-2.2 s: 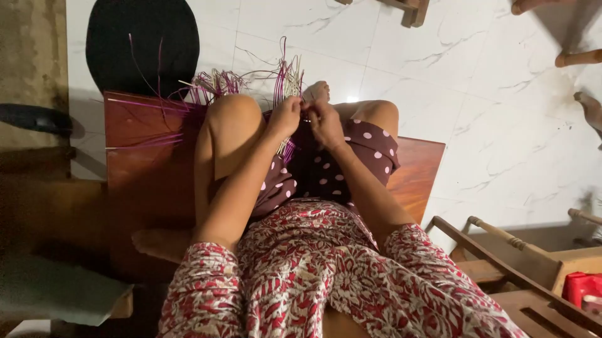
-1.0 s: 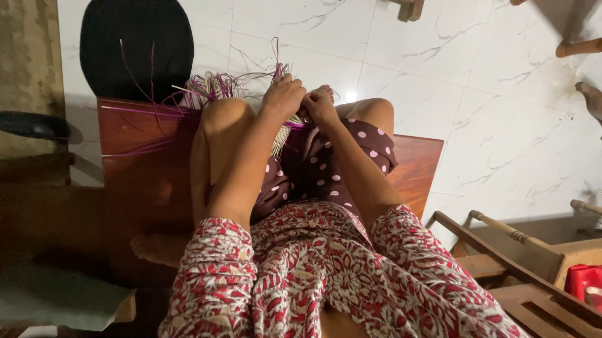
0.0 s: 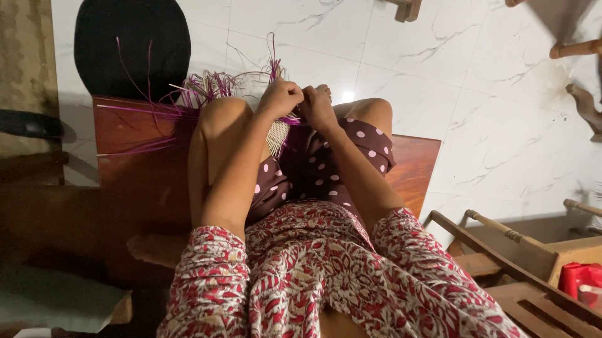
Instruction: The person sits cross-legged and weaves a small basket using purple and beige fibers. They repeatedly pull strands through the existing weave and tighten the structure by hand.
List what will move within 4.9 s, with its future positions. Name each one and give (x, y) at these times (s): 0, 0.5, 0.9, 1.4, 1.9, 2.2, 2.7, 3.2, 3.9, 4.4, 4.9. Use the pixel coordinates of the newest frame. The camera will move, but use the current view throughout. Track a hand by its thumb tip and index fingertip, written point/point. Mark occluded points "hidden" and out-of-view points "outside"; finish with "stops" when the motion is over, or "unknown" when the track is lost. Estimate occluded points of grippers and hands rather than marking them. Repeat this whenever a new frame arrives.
left hand: (304, 95)/(302, 98) (294, 57)/(296, 45) (301, 107)/(300, 101) (294, 74)/(301, 72) (296, 101)/(290, 102) (296, 101)/(294, 103) (295, 103)/(293, 107) (311, 94)/(309, 92) (296, 99)/(304, 100) (293, 102)/(292, 106) (297, 99)/(296, 102)
right hand: (301, 99)/(303, 94) (299, 94)/(297, 102) (299, 99)/(298, 103) (301, 102)/(296, 99) (301, 103)/(296, 98) (299, 92)/(301, 93) (335, 56)/(333, 50) (301, 99)/(304, 97) (297, 95)/(298, 104) (298, 101)/(300, 105) (349, 64)/(330, 75)

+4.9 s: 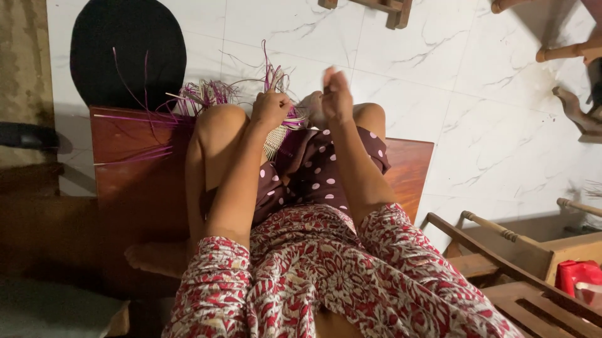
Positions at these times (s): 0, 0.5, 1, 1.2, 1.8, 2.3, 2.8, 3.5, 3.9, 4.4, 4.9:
left hand: (291, 104)/(290, 107) (303, 99)/(306, 97) (284, 74)/(290, 66) (290, 105)/(295, 103) (294, 102)/(294, 104) (268, 66)/(273, 47) (289, 106)/(284, 110) (291, 87)/(293, 90) (284, 109)/(282, 112) (229, 119)/(218, 125) (283, 109)/(278, 113)
right hand: (340, 69)/(322, 80) (288, 109)/(297, 104) (291, 100)/(291, 109) (286, 106)/(284, 108) (290, 112)/(292, 104) (292, 99)/(292, 106) (288, 98)/(288, 104) (283, 108)/(285, 104) (285, 106)/(289, 101) (289, 108)/(290, 105) (292, 109)/(290, 106)

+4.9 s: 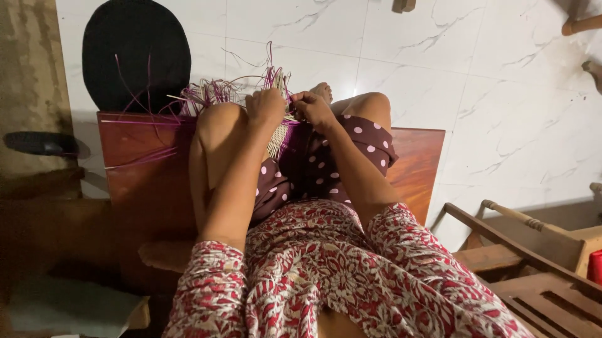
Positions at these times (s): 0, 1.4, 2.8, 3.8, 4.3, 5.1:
left hand: (283, 103)/(279, 108) (205, 97)/(196, 86) (237, 99)/(242, 108) (261, 119)/(260, 108) (258, 113)/(255, 105) (255, 114)/(254, 107)
right hand: (293, 103)/(290, 100) (259, 138)/(253, 117) (294, 96)/(292, 101) (299, 86)/(297, 85) (266, 118)/(268, 112) (258, 100)/(264, 100)

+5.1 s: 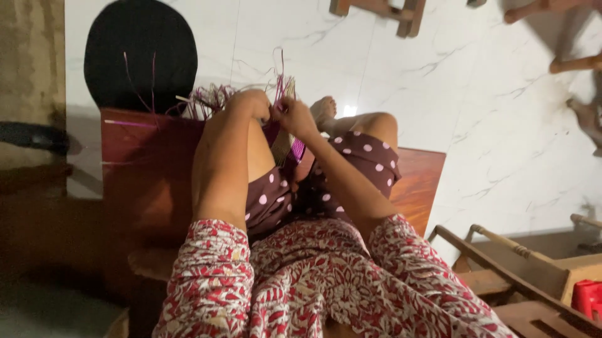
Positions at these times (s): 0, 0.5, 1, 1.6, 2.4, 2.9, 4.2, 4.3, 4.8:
left hand: (265, 123)/(264, 117) (269, 118)/(265, 111) (266, 113)/(263, 107) (269, 115)/(264, 111) (270, 119)/(265, 111) (268, 119)/(268, 112) (270, 110)/(266, 106) stops
right hand: (269, 110)/(275, 110) (269, 125)/(278, 121) (274, 98)/(273, 104) (273, 130)/(281, 131) (277, 125)/(284, 126) (277, 115)/(283, 119) (264, 122)/(272, 124) (270, 120)/(279, 120) (280, 116)/(284, 119)

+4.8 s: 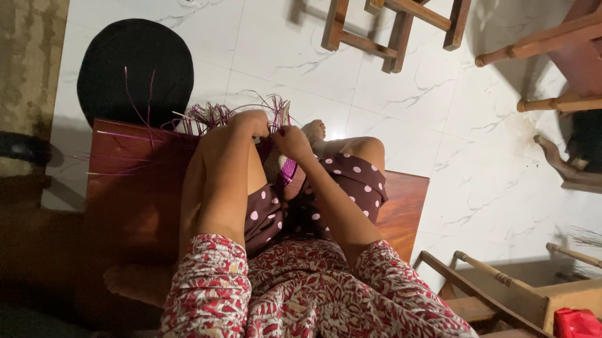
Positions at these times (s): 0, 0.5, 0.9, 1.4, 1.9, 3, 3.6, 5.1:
right hand: (274, 137)/(278, 140) (274, 133)/(280, 134) (271, 145)/(280, 146) (271, 146)/(279, 141) (274, 128)/(277, 135) (271, 145)/(280, 142) (276, 128)/(283, 126) (278, 129)/(284, 130)

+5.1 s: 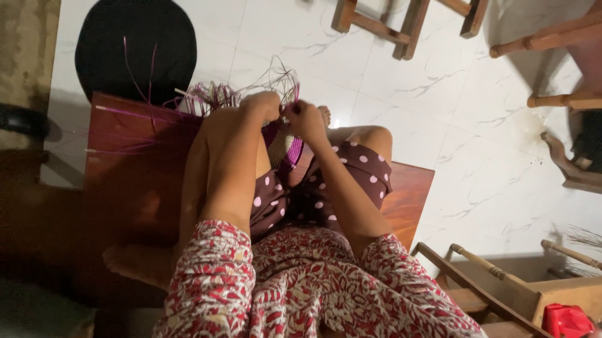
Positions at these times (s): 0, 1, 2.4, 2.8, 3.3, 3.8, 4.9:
right hand: (282, 112)/(289, 114) (282, 112)/(290, 115) (279, 114)/(283, 114) (281, 113)/(288, 113) (280, 121)/(289, 126) (284, 119)/(291, 124) (280, 128)/(287, 131)

